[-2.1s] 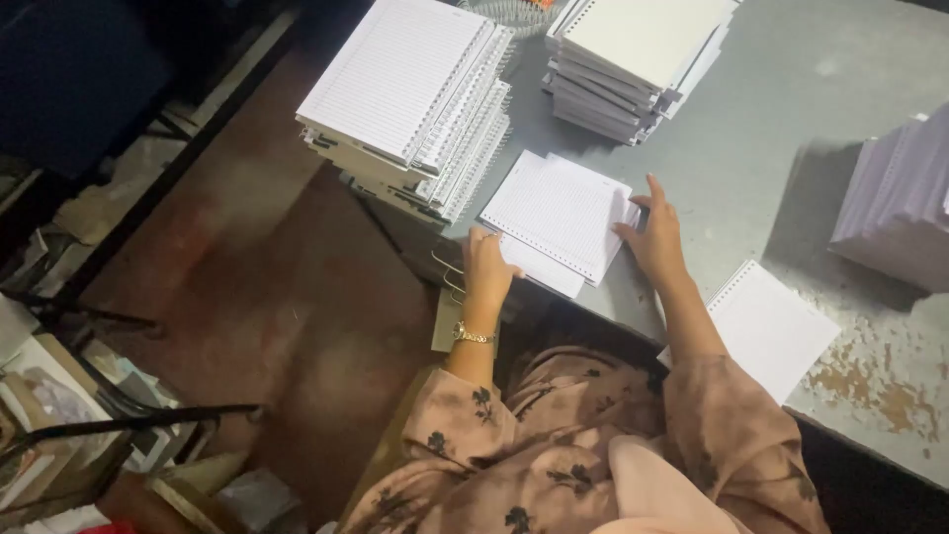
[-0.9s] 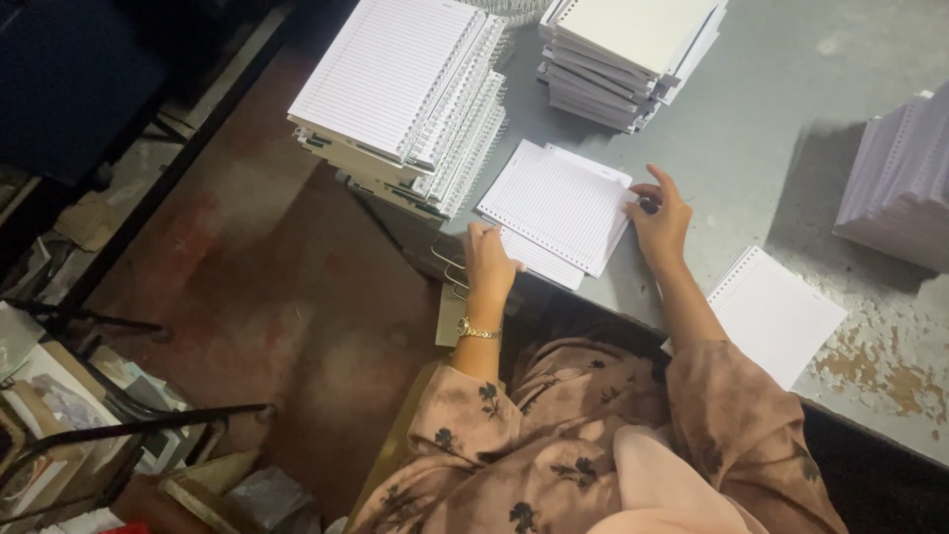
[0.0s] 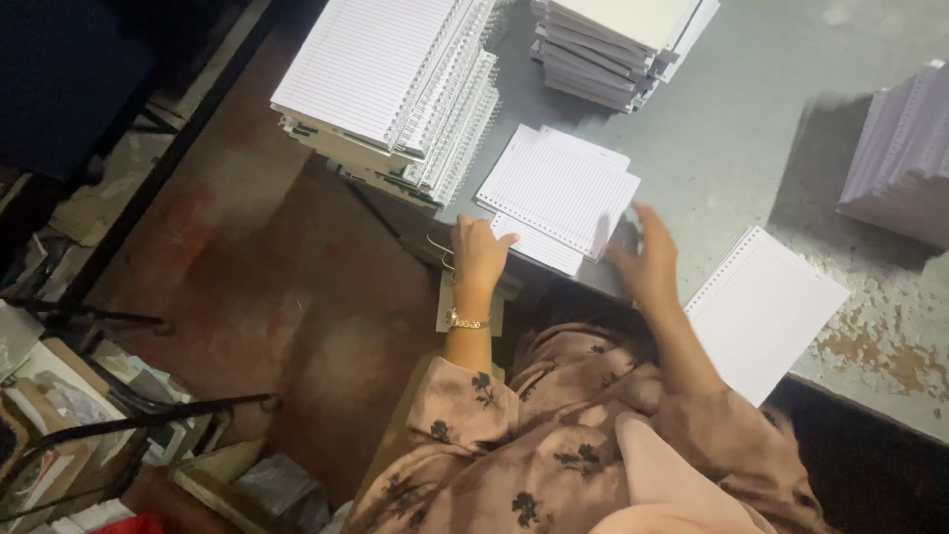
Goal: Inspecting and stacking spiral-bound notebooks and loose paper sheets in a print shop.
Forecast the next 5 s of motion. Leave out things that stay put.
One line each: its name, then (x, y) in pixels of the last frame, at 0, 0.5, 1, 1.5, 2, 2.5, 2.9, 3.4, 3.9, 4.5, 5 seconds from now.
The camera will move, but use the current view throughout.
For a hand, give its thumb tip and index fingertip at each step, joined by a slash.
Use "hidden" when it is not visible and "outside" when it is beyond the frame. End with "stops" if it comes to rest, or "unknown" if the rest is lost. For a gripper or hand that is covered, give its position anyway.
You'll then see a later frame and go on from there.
left hand: (514, 242)/(489, 228) (509, 227)/(490, 226) (511, 230)/(496, 221) (511, 233)/(494, 222) (505, 245)/(492, 248) (506, 245)/(487, 248) (508, 243)/(496, 252) (508, 244)/(498, 254) (511, 252)/(489, 243) stops
right hand: (605, 245)/(633, 202) (596, 262)/(599, 246) (599, 264)/(609, 247) (602, 263)/(609, 249) (600, 264)/(607, 251) (602, 265)/(608, 251) (604, 265)/(610, 250) (607, 265)/(612, 251) (601, 262)/(601, 241) (605, 264)/(613, 235) (597, 264)/(598, 242)

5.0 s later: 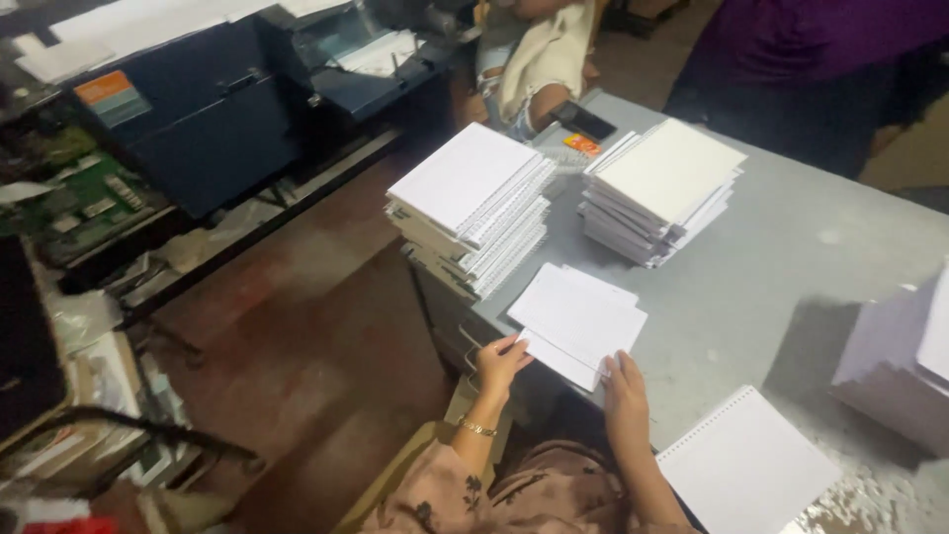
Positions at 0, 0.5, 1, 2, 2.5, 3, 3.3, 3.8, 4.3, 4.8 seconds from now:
thick sheaf of punched lined paper: (747, 469) (747, 469) (747, 469) (747, 469) (744, 475) (752, 483) (702, 510) outside (788, 505) (764, 479)
left hand: (526, 341)/(519, 335) (529, 343)/(522, 333) (530, 341)/(522, 333) (523, 343)/(513, 328) (668, 427)/(664, 426) (686, 451)/(673, 475) (673, 472)/(677, 484) (693, 517)/(705, 515) (710, 471)/(719, 430) (696, 437)/(704, 411)
right hand: (604, 379)/(607, 358) (606, 379)/(608, 361) (608, 375)/(609, 358) (646, 458)/(646, 429) outside (747, 530)/outside outside outside/(799, 532) outside (812, 526)/(824, 519)

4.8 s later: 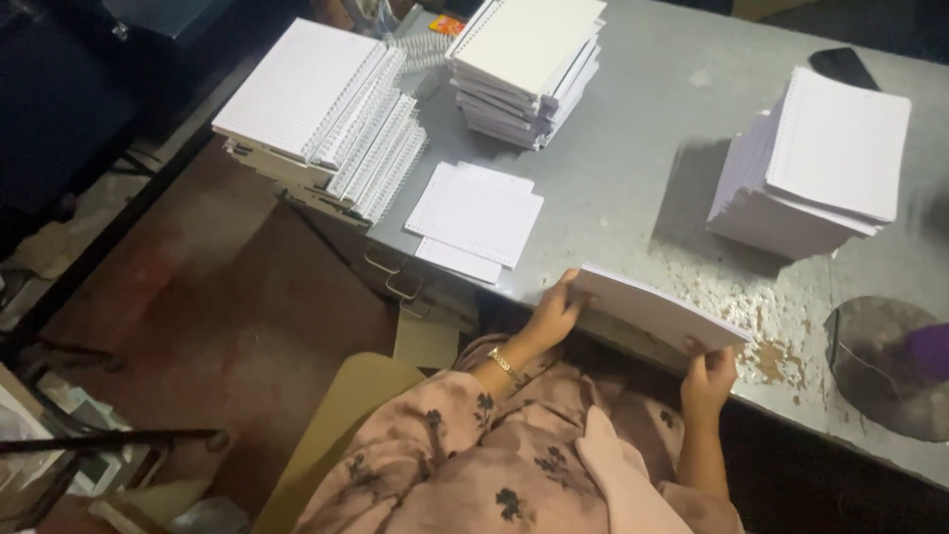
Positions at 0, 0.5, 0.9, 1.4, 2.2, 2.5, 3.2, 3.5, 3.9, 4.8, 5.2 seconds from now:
thick sheaf of punched lined paper: (654, 314) (656, 315) (659, 313) (622, 321) (618, 347) (629, 338) (616, 354) (632, 340) (645, 322) (633, 295) (641, 290)
left hand: (590, 296)/(594, 271) (589, 292)/(591, 286) (583, 289)/(591, 283) (571, 347)/(572, 337) (587, 332)/(584, 339) (577, 335)/(572, 327) (580, 350)/(574, 344) (588, 327)/(576, 301) (626, 285)/(632, 279) (634, 270)/(651, 278) (647, 294)/(658, 287)
right hand: (693, 341)/(702, 333) (691, 346)/(701, 332) (693, 341)/(704, 325) (677, 356)/(674, 353) (643, 362)/(660, 347) (645, 357)/(658, 358) (647, 370)/(648, 365) (642, 353)/(660, 358) (662, 334)/(681, 338) (634, 299)/(687, 269) (653, 308)/(706, 284)

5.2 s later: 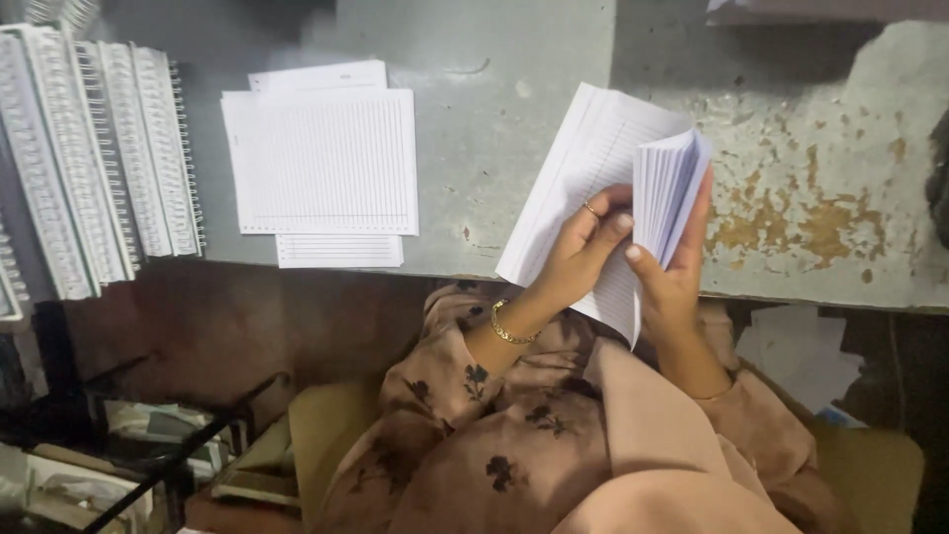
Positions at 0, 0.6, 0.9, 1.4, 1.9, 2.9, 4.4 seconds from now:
left hand: (625, 216)/(642, 190) (632, 216)/(625, 157) (634, 220)/(648, 203) (628, 218)/(607, 153) (635, 225)/(638, 193) (638, 229)/(638, 199) (643, 238)/(635, 201)

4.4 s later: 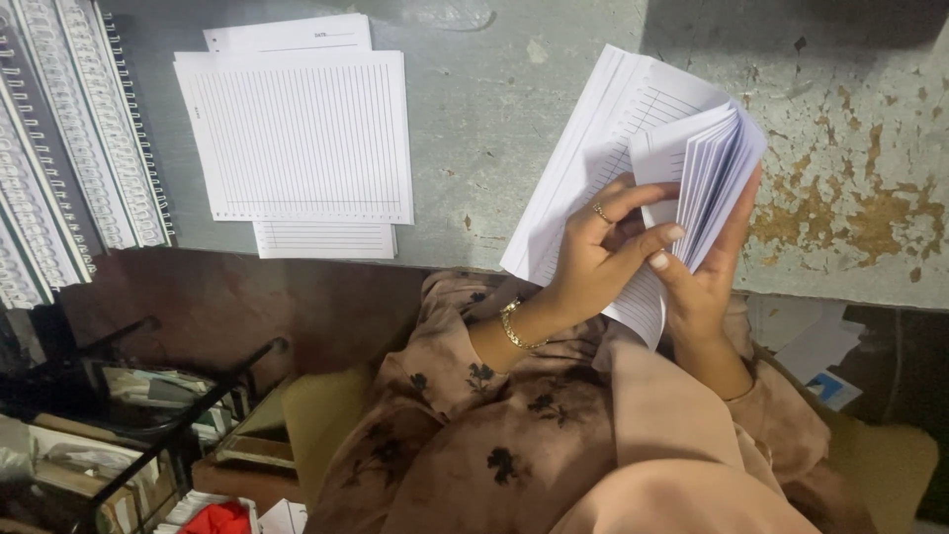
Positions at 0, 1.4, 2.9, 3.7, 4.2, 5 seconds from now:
thick sheaf of punched lined paper: (639, 187) (638, 242) (640, 241) (642, 256) stops
left hand: (675, 236)/(668, 192) (647, 228)/(580, 137) (682, 252)/(688, 223) (663, 271)/(701, 262) stops
right hand: (653, 248)/(763, 172) (696, 274)/(695, 222) (672, 249)/(696, 225) (666, 264)/(697, 231) stops

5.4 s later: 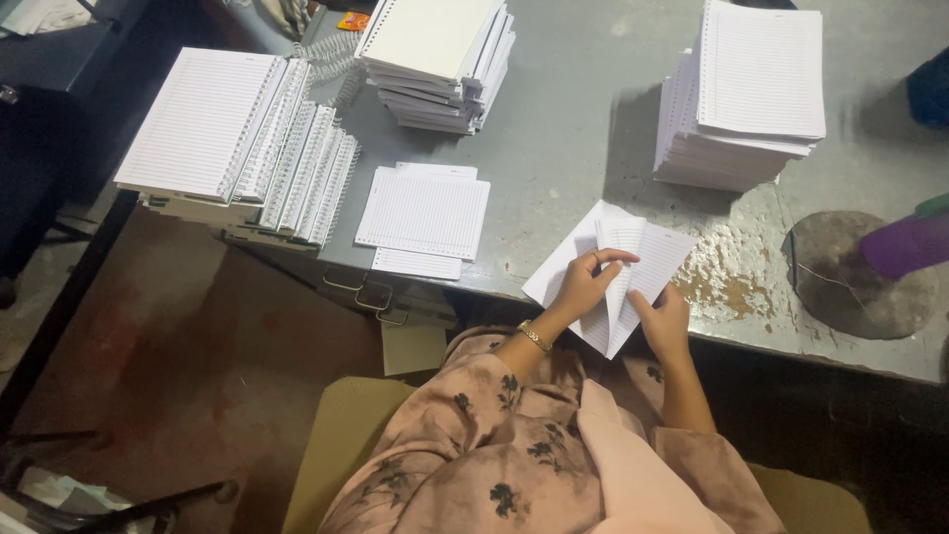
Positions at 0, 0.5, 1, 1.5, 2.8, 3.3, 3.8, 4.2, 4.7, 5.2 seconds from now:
thick sheaf of punched lined paper: (611, 276) (611, 275) (611, 275) (612, 275) (614, 271) (600, 252) (598, 240) (597, 239) (605, 245) (602, 238)
left hand: (621, 263)/(638, 255) (621, 263)/(638, 256) (622, 264)/(639, 258) (621, 263)/(638, 255) (612, 264)/(620, 245) (606, 257)/(617, 235) (607, 249)/(610, 242) (607, 245)/(608, 243) (615, 260)/(612, 246) (619, 268)/(613, 247)
right hand: (625, 291)/(641, 284) (626, 291)/(642, 284) (626, 291)/(641, 283) (626, 291)/(642, 284) (631, 281)/(654, 267) (645, 264)/(651, 236) (611, 269)/(636, 236) (611, 278)/(635, 243) (624, 256)/(677, 265) (615, 260)/(639, 232)

